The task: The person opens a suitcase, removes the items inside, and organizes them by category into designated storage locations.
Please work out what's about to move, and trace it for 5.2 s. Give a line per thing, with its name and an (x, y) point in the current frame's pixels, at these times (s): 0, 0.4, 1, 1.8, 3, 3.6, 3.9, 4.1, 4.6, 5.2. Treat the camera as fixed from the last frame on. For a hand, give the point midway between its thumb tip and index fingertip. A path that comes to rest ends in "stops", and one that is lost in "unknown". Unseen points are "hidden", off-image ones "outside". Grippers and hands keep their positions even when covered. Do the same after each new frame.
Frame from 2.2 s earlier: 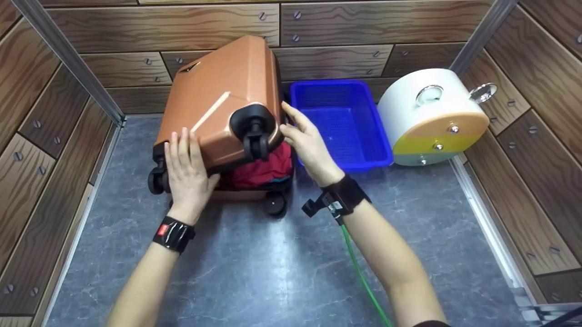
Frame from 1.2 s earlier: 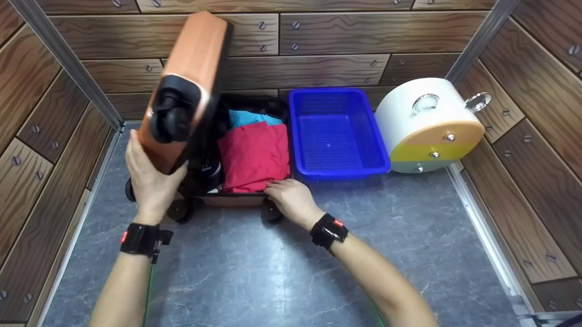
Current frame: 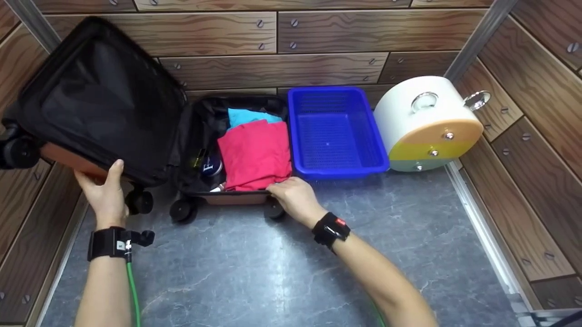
copper hard-shell suitcase: (177, 138) (178, 140) (179, 144) (179, 151) stops
left hand: (111, 164) (111, 172) (119, 182) (134, 193) (243, 186) (252, 194) (253, 193) (253, 193) (245, 179) (254, 180)
right hand: (278, 195) (278, 195) (279, 195) (279, 195) (279, 194) (310, 174) (317, 177) (318, 181) (318, 180) (308, 163)

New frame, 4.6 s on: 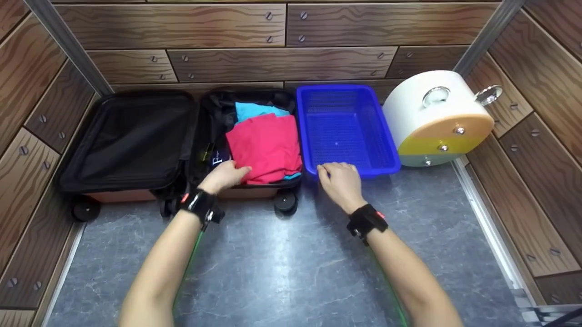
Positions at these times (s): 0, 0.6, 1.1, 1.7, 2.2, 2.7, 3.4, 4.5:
left hand: (255, 173) (263, 174) (264, 164) (260, 159) (263, 155) (257, 158) (257, 164) (251, 162)
right hand: (328, 174) (318, 157) (308, 152) (299, 165) (302, 153) (301, 156) (299, 150) (295, 154)

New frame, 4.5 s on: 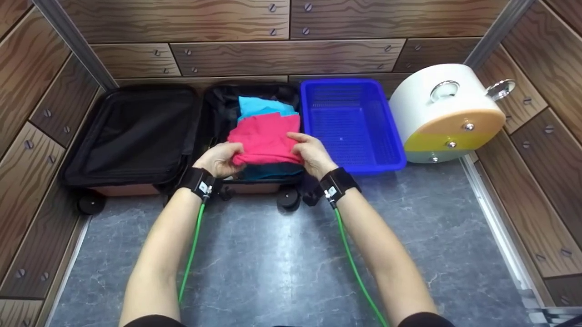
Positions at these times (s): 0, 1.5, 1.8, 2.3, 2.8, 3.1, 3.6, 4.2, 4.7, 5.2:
red folded garment: (266, 140) (308, 121) (326, 123) (338, 130) (340, 135) (342, 138) stops
darker turquoise folded garment: (271, 171) (271, 171) (271, 171) (271, 171) (271, 171) (271, 171) (271, 171) (271, 171) (271, 171) (265, 148)
left hand: (254, 157) (302, 134) (322, 134) (334, 136) (334, 141) (333, 141) (336, 137) (297, 116) (268, 137) (262, 157)
right hand: (298, 149) (342, 135) (357, 137) (366, 143) (364, 147) (367, 152) (365, 144) (342, 125) (310, 131) (301, 147)

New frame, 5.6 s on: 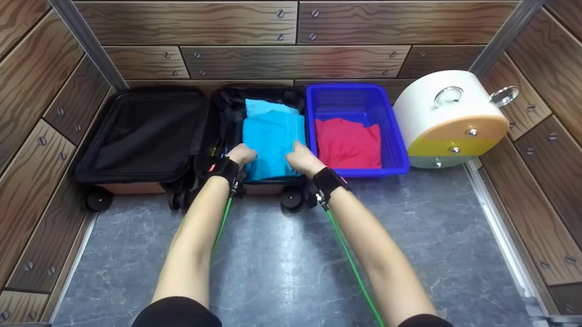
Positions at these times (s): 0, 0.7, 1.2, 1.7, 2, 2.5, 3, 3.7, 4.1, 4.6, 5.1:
darker turquoise folded garment: (273, 144) (273, 142) (273, 135) (269, 133) (270, 134) (272, 136) (276, 127) (305, 115) (325, 121) (344, 127) (351, 142)
left hand: (261, 160) (262, 154) (265, 151) (260, 151) (258, 153) (259, 147) (261, 129) (290, 119) (308, 123) (328, 130) (337, 142)
right hand: (302, 152) (299, 155) (297, 159) (299, 145) (299, 141) (301, 151) (309, 139) (339, 127) (359, 129) (379, 134) (382, 149)

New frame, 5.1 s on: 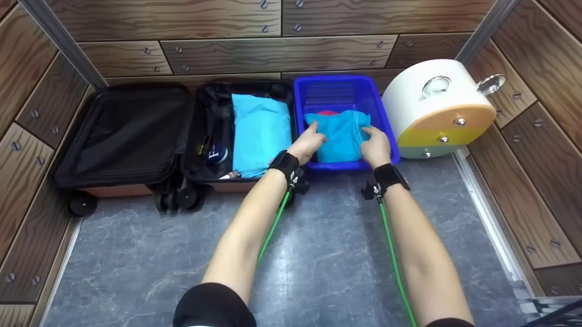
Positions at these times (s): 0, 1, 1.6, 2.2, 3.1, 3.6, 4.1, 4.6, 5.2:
left hand: (326, 136) (338, 156) unknown
right hand: (372, 141) (366, 156) (352, 125) (304, 127) (286, 146) (286, 149) (284, 149) (289, 144) (294, 138)

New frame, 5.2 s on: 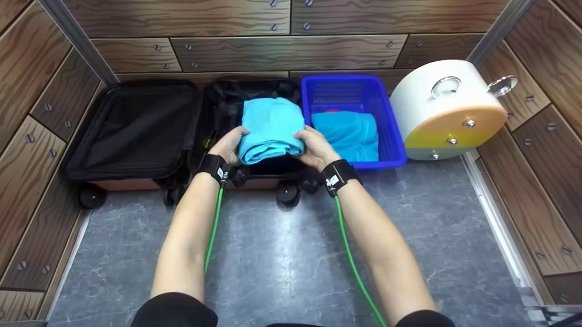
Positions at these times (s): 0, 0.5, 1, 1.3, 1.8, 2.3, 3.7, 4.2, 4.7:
light blue folded garment: (272, 130) (275, 121) (310, 111) (328, 111) (338, 116) (342, 121) stops
left hand: (260, 142) (260, 132) (293, 121) (307, 122) (319, 127) (343, 135) (346, 162) (320, 156) (278, 169)
right hand: (300, 136) (308, 135) (343, 123) (360, 121) (374, 124) (378, 129) (360, 145) (359, 144) (364, 138)

